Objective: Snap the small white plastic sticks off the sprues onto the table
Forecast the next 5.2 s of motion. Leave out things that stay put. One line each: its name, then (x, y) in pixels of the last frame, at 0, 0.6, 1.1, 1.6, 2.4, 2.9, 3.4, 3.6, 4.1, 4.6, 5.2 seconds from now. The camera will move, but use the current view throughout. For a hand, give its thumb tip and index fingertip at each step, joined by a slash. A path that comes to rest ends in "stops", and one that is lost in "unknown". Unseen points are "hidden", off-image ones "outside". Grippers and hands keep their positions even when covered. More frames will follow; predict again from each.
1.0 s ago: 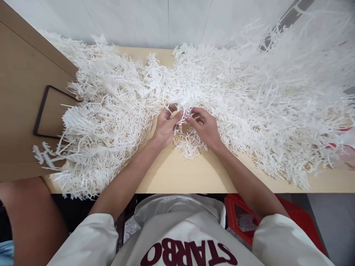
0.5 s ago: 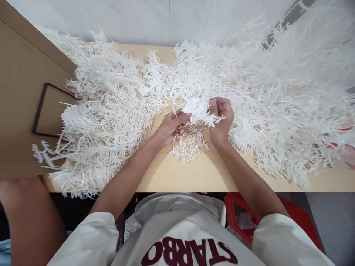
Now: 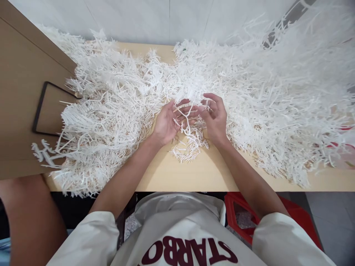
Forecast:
left hand: (176, 98)/(190, 102) (182, 100)/(189, 105) (178, 99)/(177, 98) (180, 103)/(175, 102) (195, 115)/(185, 98) (182, 105)/(186, 101) (178, 103)/(180, 98) (182, 105)/(181, 101) (184, 108)/(187, 105) (182, 105)/(182, 110) (187, 110)/(183, 107)
right hand: (207, 106)/(205, 96) (210, 104)/(209, 96) (203, 112)/(206, 101) (198, 112)/(204, 104) (218, 103)/(226, 94) (197, 112)/(204, 97) (203, 109)/(202, 103) (191, 117)/(194, 111) (184, 123)/(185, 116) (201, 113)/(201, 109) (194, 116)/(197, 102)

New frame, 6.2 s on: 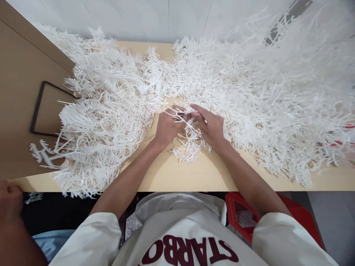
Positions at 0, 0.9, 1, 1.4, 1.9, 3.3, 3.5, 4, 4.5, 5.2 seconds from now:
left hand: (189, 116)/(187, 113) (182, 108)/(182, 111) (185, 112)/(186, 109) (184, 114)/(187, 112) (186, 118)/(186, 118) (182, 117)/(183, 118) (183, 110)/(178, 115) (186, 115)/(186, 114) (188, 115)/(187, 118) (185, 116)/(191, 110)
right hand: (194, 115)/(190, 107) (189, 137)/(188, 138) (204, 117)/(203, 113) (191, 117)/(193, 124) (193, 133)/(198, 141) (192, 128)/(197, 134) (188, 139)/(189, 144) (192, 119)/(189, 111) (193, 117)/(194, 112) (197, 114)/(194, 110)

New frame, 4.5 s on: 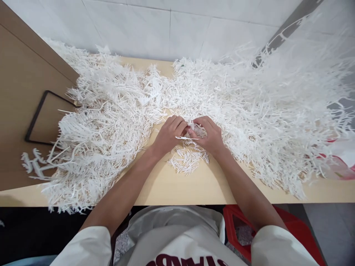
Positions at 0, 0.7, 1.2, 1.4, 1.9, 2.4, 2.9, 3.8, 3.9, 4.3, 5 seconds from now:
left hand: (186, 127)/(185, 129) (183, 127)/(189, 123) (185, 128)/(189, 126) (188, 129)/(188, 126) (188, 131)/(189, 127) (186, 130)/(186, 130) (178, 123)/(180, 119) (187, 130)/(189, 126) (186, 128)/(186, 127) (186, 127)/(183, 130) (185, 128)/(184, 129)
right hand: (191, 129)/(192, 124) (195, 126)/(192, 122) (193, 128)/(192, 124) (193, 130)/(194, 131) (190, 128)/(192, 128) (193, 132)/(200, 140) (202, 123)/(198, 116) (189, 129)/(192, 134) (189, 129)/(193, 137) (192, 133)/(196, 142) (191, 134)/(199, 143)

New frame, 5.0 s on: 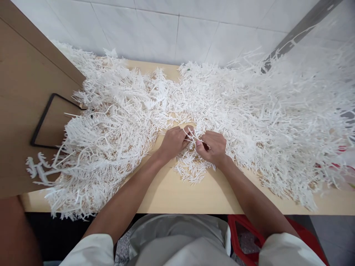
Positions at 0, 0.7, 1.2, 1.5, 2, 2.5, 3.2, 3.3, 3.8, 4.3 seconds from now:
left hand: (192, 134)/(190, 134) (192, 132)/(190, 127) (190, 133)/(189, 132) (188, 132)/(189, 130) (190, 123)/(182, 131) (199, 136)/(190, 140) (185, 131)/(190, 130) (186, 133)/(192, 132) (179, 121)/(182, 122) (188, 129)/(190, 132)
right hand: (198, 140)/(207, 150) (197, 134)/(200, 135) (192, 134)/(197, 144) (191, 141)/(199, 150) (206, 133)/(210, 138) (198, 132)/(198, 133) (196, 140)/(200, 148) (197, 143)/(202, 151) (197, 158)/(201, 167) (200, 129)/(201, 139)

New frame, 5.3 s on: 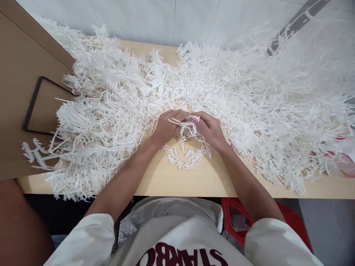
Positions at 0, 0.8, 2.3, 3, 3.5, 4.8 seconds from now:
left hand: (189, 119)/(189, 118) (197, 128)/(187, 123) (183, 111)/(178, 118) (187, 116)/(184, 117) (183, 112)/(179, 118) (192, 113)/(186, 119)
right hand: (194, 118)/(190, 120) (195, 132)/(202, 140) (203, 118)/(201, 115) (191, 125)/(198, 134) (208, 118)/(205, 115) (192, 122)/(193, 121)

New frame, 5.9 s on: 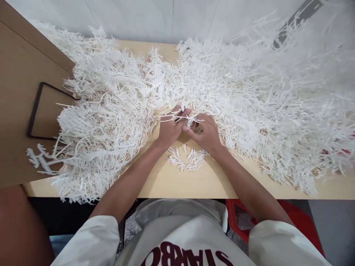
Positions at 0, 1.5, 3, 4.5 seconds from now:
left hand: (189, 111)/(184, 117) (195, 127)/(188, 131) (191, 129)/(186, 131) (198, 132)/(188, 130)
right hand: (185, 126)/(194, 128) (200, 119)/(200, 127) (196, 123)/(197, 128) (197, 124)/(204, 132)

